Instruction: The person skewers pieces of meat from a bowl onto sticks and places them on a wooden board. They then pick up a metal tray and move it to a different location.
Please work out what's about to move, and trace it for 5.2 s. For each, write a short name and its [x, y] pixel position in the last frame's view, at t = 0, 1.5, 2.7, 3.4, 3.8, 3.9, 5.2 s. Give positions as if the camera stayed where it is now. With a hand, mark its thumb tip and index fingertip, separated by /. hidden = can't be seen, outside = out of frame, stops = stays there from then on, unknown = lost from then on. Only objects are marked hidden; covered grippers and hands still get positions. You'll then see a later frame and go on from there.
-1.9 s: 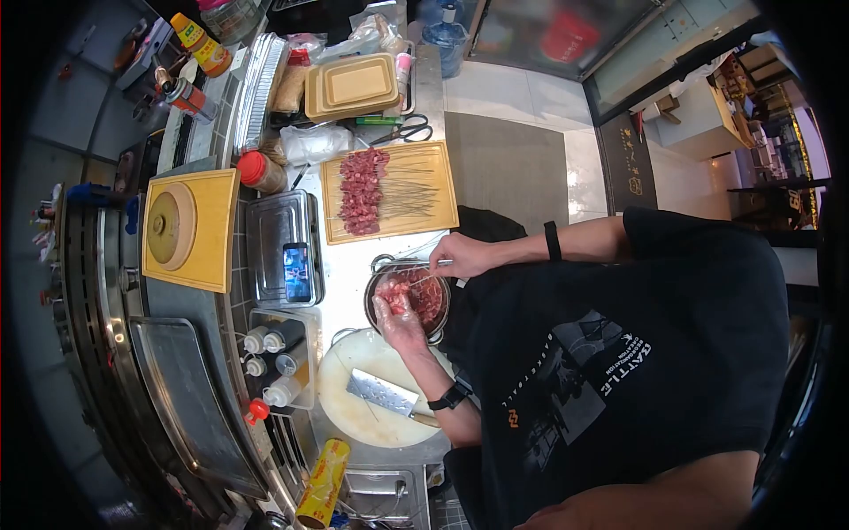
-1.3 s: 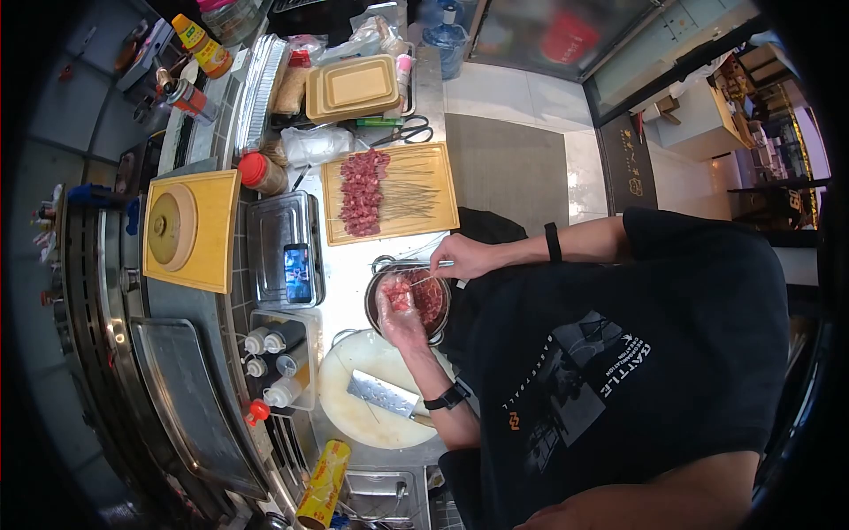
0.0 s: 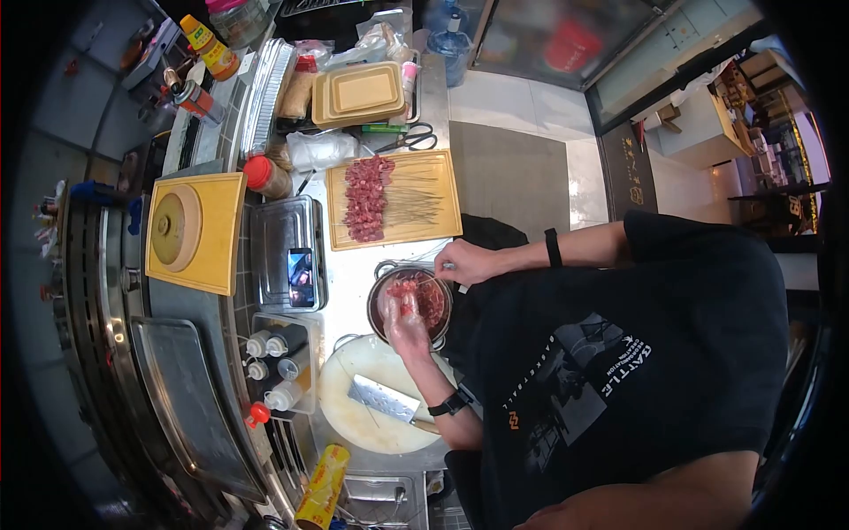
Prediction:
bunch of metal skewers: [424, 265] [427, 246] [428, 252] [430, 261] [430, 260] [429, 260] [377, 176]
metal skewer with meat: [418, 282] [426, 267] [423, 267] [424, 276] [424, 276] [423, 275] [387, 169]
handful of raw meat pieces: [402, 298] [401, 307] [405, 302] [396, 304] [397, 303] [396, 303] [414, 311]
left hand: [393, 297]/[392, 285] [415, 308]/[410, 299] [399, 306]/[394, 296] [389, 308]/[385, 299] [388, 307]/[385, 300] [388, 306]/[386, 299] [418, 302]/[412, 296]
right hand: [443, 276]/[442, 274] [458, 256]/[457, 256] [455, 262]/[455, 262] [459, 272]/[458, 271] [458, 272]/[458, 271] [459, 272]/[457, 271] [406, 194]/[397, 193]

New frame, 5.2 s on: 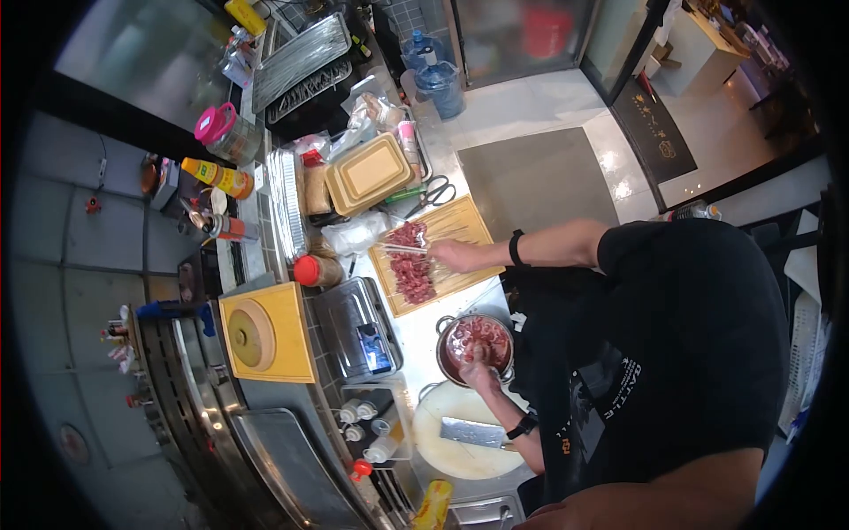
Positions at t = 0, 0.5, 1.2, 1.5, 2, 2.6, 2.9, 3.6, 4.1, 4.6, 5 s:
bunch of metal skewers: [409, 249] [420, 258] [461, 315] [464, 317] [464, 318] [464, 317] [464, 320] [458, 317] [465, 313] [472, 311] [474, 309]
handful of raw meat pieces: [478, 354] [469, 345] [444, 354] [446, 355] [444, 357] [442, 355] [444, 352] stops
left hand: [479, 345]/[472, 341] [480, 337]/[474, 334] [443, 354]/[441, 349] [442, 356]/[440, 350] [437, 362]/[437, 354] [437, 359]/[434, 352] [436, 354]/[435, 348] [451, 347]/[444, 339] [456, 348]/[449, 338] [450, 352]/[445, 346] [448, 353]/[445, 345]
right hand: [439, 257]/[431, 258] [451, 259]/[448, 256] [487, 312]/[488, 310] [492, 318]/[492, 313] [490, 317]/[494, 315] [488, 317]/[491, 315] [488, 321]/[489, 319] [481, 315]/[481, 314] [490, 312]/[490, 310] [497, 312]/[500, 310] [498, 312]/[501, 310]

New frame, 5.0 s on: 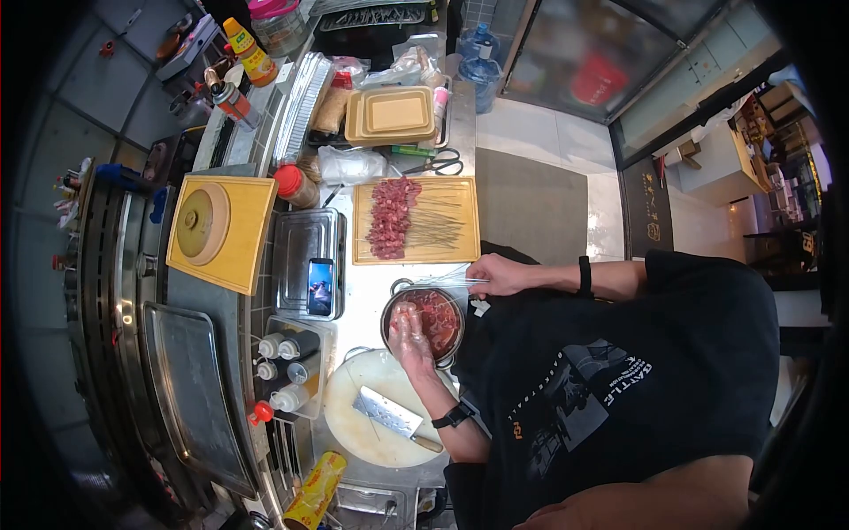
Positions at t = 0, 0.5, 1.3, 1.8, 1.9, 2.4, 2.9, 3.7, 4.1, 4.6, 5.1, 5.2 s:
handful of raw meat pieces: [403, 311] [403, 311] [407, 316] [415, 323] [416, 329] [443, 322] [441, 318] [412, 318] [416, 317] stops
left hand: [402, 316]/[400, 307] [401, 315]/[398, 306] [411, 315]/[406, 307] [432, 318]/[424, 312] [430, 329]/[418, 322] [458, 326]/[451, 318] [453, 310]/[452, 312] [415, 320]/[409, 309] [405, 317]/[407, 311] [411, 317]/[410, 310] stops

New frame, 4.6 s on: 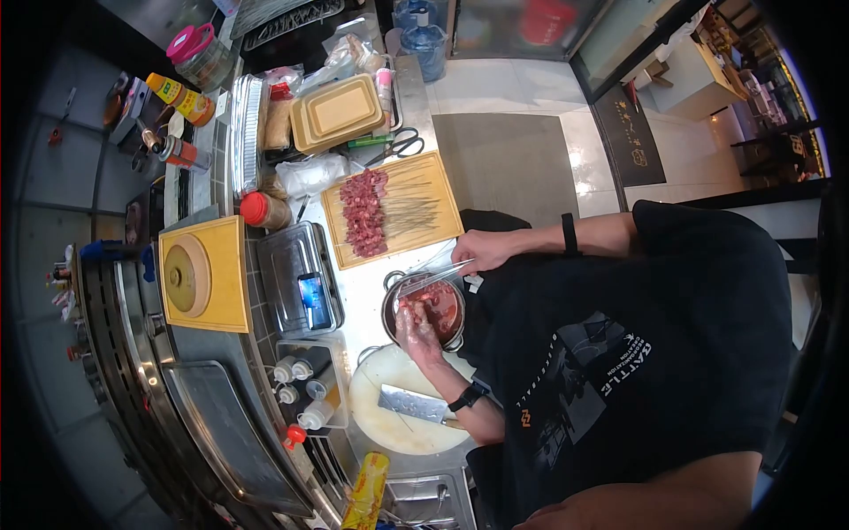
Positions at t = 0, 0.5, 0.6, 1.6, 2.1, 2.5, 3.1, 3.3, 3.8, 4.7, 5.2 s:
bunch of metal skewers: [435, 273] [433, 273] [433, 273] [426, 277] [424, 277] [425, 274] [430, 277] [431, 276] [430, 282] [398, 229] [345, 182]
metal skewer with meat: [427, 288] [426, 289] [427, 289] [423, 293] [422, 291] [423, 289] [425, 293] [426, 292] [427, 296] [410, 244] [363, 173]
left hand: [405, 310]/[404, 303] [408, 309]/[407, 301] [409, 308]/[407, 301] [403, 308]/[401, 301] [408, 302]/[409, 294] [414, 307]/[414, 296] [405, 314]/[405, 305] [407, 313]/[405, 304] [408, 312]/[405, 306] [416, 310]/[412, 303] [439, 306]/[405, 299]
right hand: [464, 275]/[465, 270] [460, 277]/[463, 272] [460, 276]/[463, 271] [455, 279]/[460, 275] [452, 279]/[456, 278] [450, 277]/[453, 275] [457, 280]/[461, 275] [457, 278]/[461, 274] [458, 283]/[462, 280] [430, 238]/[431, 237] [378, 186]/[378, 186]

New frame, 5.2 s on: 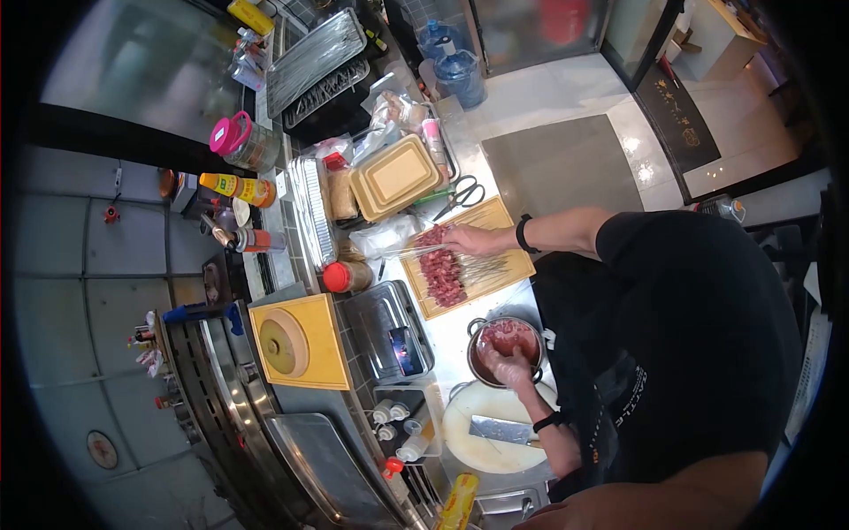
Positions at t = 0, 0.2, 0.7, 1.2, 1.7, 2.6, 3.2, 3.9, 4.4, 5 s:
bunch of metal skewers: [418, 249] [421, 246] [448, 281] [477, 324] [488, 321] [497, 317] [496, 317] [499, 315] stops
metal skewer with meat: hidden hidden hidden [485, 329] [500, 337] [501, 331] [505, 330] stops
left hand: [518, 345]/[488, 342] [524, 329]/[486, 327] [520, 336]/[510, 332] [489, 358]/[490, 350] [483, 365]/[491, 357] [496, 358]/[499, 360] [497, 356]/[495, 350] [492, 364]/[490, 358] [496, 355]/[491, 352] [503, 343]/[495, 340]
right hand: [448, 249]/[448, 247] [451, 246]/[450, 244] [475, 269]/[476, 270] [495, 311]/[498, 307] [513, 308]/[513, 305] [518, 305]/[518, 303] [516, 309]/[517, 310] [518, 304]/[521, 303] stops

